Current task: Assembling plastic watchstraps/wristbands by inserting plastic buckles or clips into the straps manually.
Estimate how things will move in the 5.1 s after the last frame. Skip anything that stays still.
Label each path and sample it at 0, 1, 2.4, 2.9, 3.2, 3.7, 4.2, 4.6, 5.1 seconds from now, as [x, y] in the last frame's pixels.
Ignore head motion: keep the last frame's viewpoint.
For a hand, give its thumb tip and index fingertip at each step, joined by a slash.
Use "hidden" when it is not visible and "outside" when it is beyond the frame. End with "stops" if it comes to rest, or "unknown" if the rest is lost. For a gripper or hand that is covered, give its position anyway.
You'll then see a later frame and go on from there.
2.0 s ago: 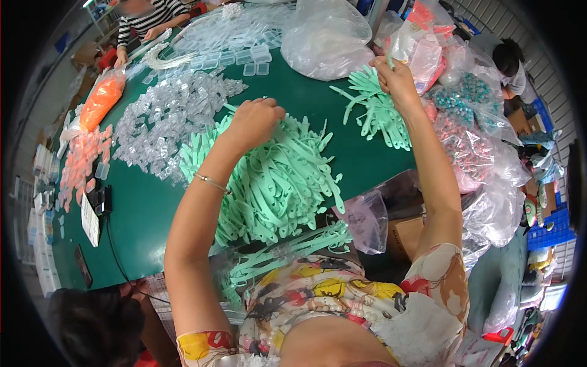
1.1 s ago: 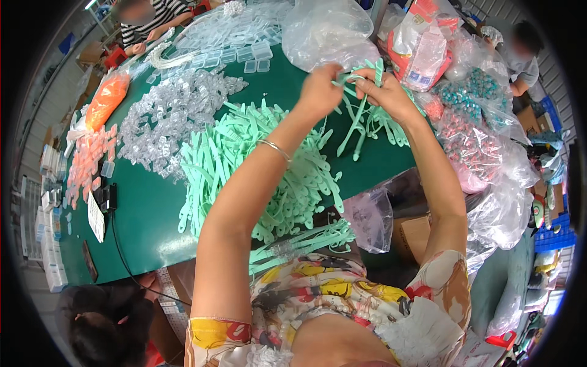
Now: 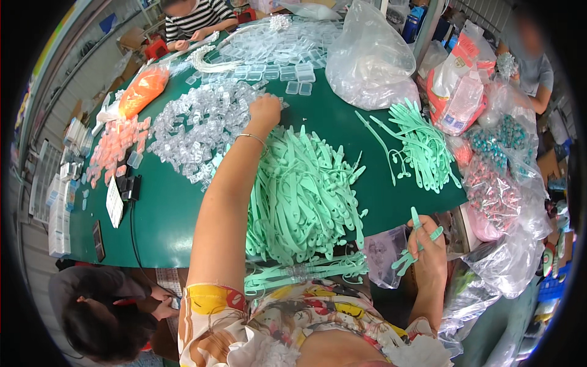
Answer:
mint green plastic strap: [416, 228] [365, 250] [345, 281] [340, 273] [326, 284] [325, 288] [345, 275] [338, 279] [346, 272]
mint green plastic strap: [415, 251] [333, 241] [320, 264] [314, 269] [315, 271] [304, 273] [311, 285] [318, 270] [317, 269]
clear plastic buckle: [278, 104] [320, 239] [307, 262] [303, 271] [302, 271] [292, 274] [300, 272] [306, 271] [300, 271]
left hand: [273, 109]/[274, 103] [311, 233]/[323, 238] [305, 266]/[307, 260] [302, 267]/[305, 270] [302, 268]/[299, 270] [309, 278]/[307, 267] [299, 280]/[302, 288] [302, 272]/[310, 275] [295, 268]/[302, 271]
right hand: [420, 227]/[411, 224] [342, 245]/[330, 253] [321, 266]/[324, 259] [312, 275]/[314, 262] [310, 275]/[310, 262] [315, 273]/[317, 273] [318, 280]/[323, 288] [311, 280]/[313, 262] [315, 275]/[319, 259]

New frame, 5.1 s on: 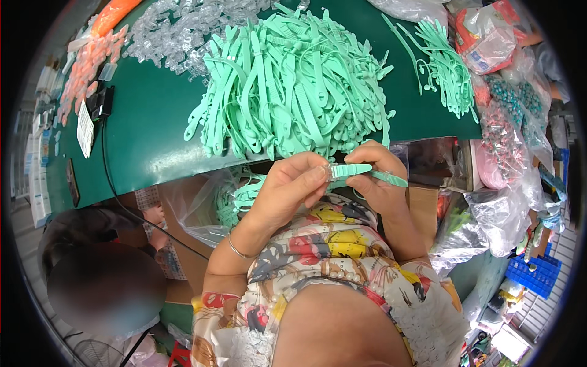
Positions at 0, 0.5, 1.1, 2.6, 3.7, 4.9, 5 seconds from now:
mint green plastic strap: [387, 178] [382, 181] [346, 175] [338, 173] [329, 175] [332, 181] [333, 184]
mint green plastic strap: [350, 171] [350, 171] [322, 188] hidden hidden hidden hidden
clear plastic buckle: [327, 172] [325, 168] [327, 164] [324, 172] [311, 176] [315, 186] [315, 189]
left hand: [322, 168]/[329, 174] [316, 165]/[321, 167] [330, 174]/[331, 163] [321, 170]/[323, 172] [325, 181]/[321, 165] [314, 180]/[320, 192] [313, 181]/[323, 193]
right hand: [346, 180]/[353, 159] [343, 184]/[347, 162] [336, 167]/[338, 150] [337, 174]/[341, 169] [342, 175]/[346, 167] [331, 192]/[331, 170] [335, 191]/[334, 171]

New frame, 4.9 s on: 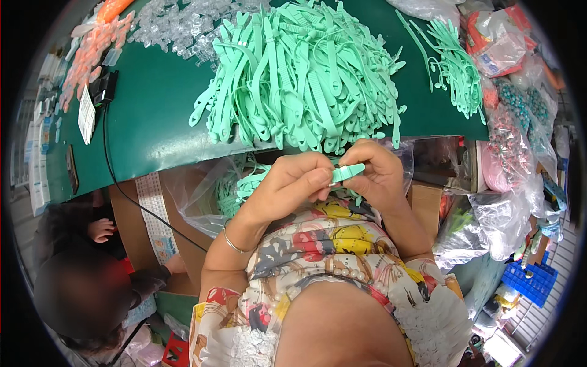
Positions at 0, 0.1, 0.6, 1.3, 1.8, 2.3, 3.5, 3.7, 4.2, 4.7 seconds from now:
mint green plastic strap: [347, 172] [349, 175] [366, 173] [357, 174] hidden hidden hidden hidden hidden hidden
mint green plastic strap: [419, 44] [419, 44] [419, 44] [410, 32] [436, 35] [384, 8] hidden [476, 85] [466, 100] [465, 107]
mint green plastic strap: hidden hidden hidden hidden [331, 34] [373, 30] [474, 69] [456, 83] [451, 72] [442, 83]
left hand: [325, 171]/[331, 184] [325, 172]/[334, 185] [265, 204]/[268, 186] [287, 181]/[292, 164] [317, 35]/[324, 31] [347, 25]/[362, 22] [365, 71]/[367, 52] [352, 22]/[352, 8] outside outside
right hand: [342, 184]/[343, 162] [346, 184]/[346, 163] [366, 181]/[368, 169] [415, 40]/[418, 34] [427, 34]/[424, 39] [372, 4]/[360, 20] [518, 50]/[511, 45] [490, 47]/[474, 40] [458, 94]/[446, 91] [451, 105]/[437, 99]

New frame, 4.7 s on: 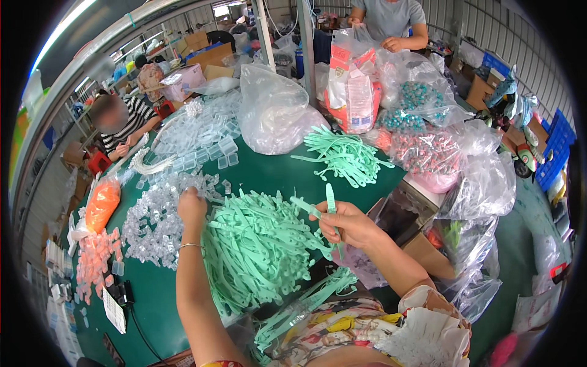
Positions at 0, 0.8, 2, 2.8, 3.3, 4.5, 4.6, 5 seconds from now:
mint green plastic strap: [332, 206] [310, 249] [311, 266] [313, 265] [310, 276] [315, 285] [310, 289] [319, 276]
mint green plastic strap: [308, 208] [292, 249] [301, 281] [297, 283] [298, 287] [298, 287] [294, 287] [288, 289]
clear plastic buckle: [193, 188] [294, 256] [286, 280] [286, 284] [290, 289] [289, 291] [286, 292] [276, 299]
left hand: [196, 200]/[196, 197] [299, 265]/[298, 259] [273, 279]/[284, 283] [273, 281]/[286, 286] [286, 291]/[289, 289] [287, 292]/[286, 295] [283, 290]/[284, 294] [282, 299]/[274, 287]
right hand: [323, 215]/[314, 219] [300, 254]/[292, 250] [304, 280]/[305, 287] [306, 280]/[305, 288] [302, 289]/[300, 280] [298, 296]/[291, 284] [295, 296]/[287, 284] [297, 276]/[294, 270]

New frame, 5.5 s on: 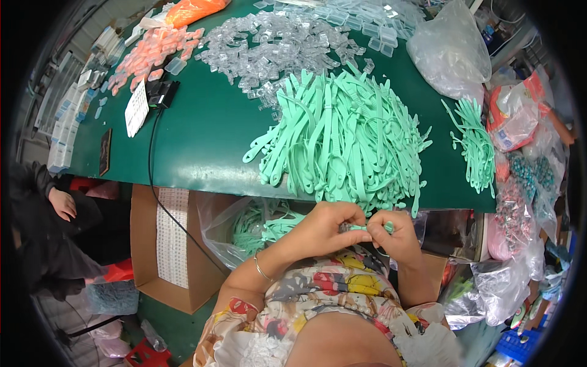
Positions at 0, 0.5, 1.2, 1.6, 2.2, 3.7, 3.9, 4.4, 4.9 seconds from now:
mint green plastic strap: [389, 228] [396, 230] [399, 231] [368, 220] [386, 214] [367, 229] [369, 227] [368, 233] [351, 242]
mint green plastic strap: [358, 228] [362, 235] [375, 222] [367, 208] hidden hidden hidden hidden hidden
clear plastic buckle: [345, 228] [352, 226] [363, 223] [359, 201] [374, 209] [358, 228] [358, 224] [358, 230] [345, 241]
left hand: [365, 237]/[360, 226] [356, 230]/[358, 237] [354, 219]/[361, 227] [343, 212]/[350, 198] [354, 205]/[358, 225] [351, 225]/[348, 229] [354, 227]/[349, 229] [355, 232]/[349, 230] [359, 247]/[351, 247]
right hand: [370, 227]/[371, 234] [372, 240]/[372, 245] [364, 235]/[371, 216] [366, 223]/[364, 214] [382, 217]/[382, 208] [357, 236]/[363, 220] [356, 234]/[362, 219] [357, 240]/[361, 225] [362, 235]/[365, 244]

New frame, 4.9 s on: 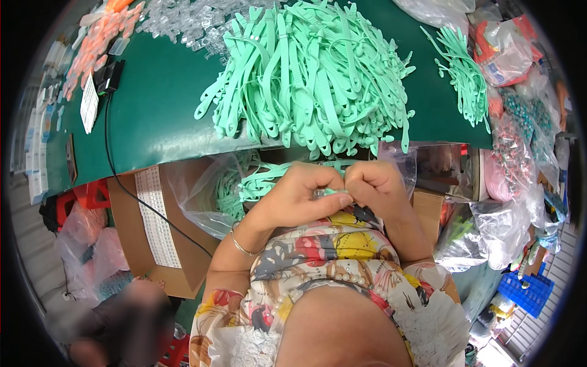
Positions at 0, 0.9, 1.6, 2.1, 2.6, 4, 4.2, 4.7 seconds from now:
mint green plastic strap: [330, 193] [353, 173] [361, 174] [360, 175] hidden hidden hidden hidden
clear plastic buckle: [319, 194] [335, 176] [329, 174] [325, 175] hidden hidden hidden hidden
mint green plastic strap: hidden [437, 45] [437, 45] [427, 41] [490, 20] [475, 66] [461, 77] [437, 102]
mint green plastic strap: hidden hidden hidden hidden [279, 46] [446, 64] [429, 77] [396, 92]
clear plastic buckle: hidden hidden hidden hidden hidden hidden [199, 16] [348, 61]
left hand: [344, 195]/[335, 196] [331, 173]/[336, 186] [257, 197]/[257, 182] [287, 145]/[288, 134] [285, 54]/[272, 56] [198, 28]/[193, 25] [204, 21]/[200, 20] [330, 47]/[346, 66]
right hand: [346, 181]/[352, 190] [344, 186]/[347, 163] [374, 187]/[373, 179] [437, 49]/[436, 44] [474, 21]/[468, 16] [454, 67]/[427, 67] [437, 75]/[408, 79] [400, 97]/[388, 85]

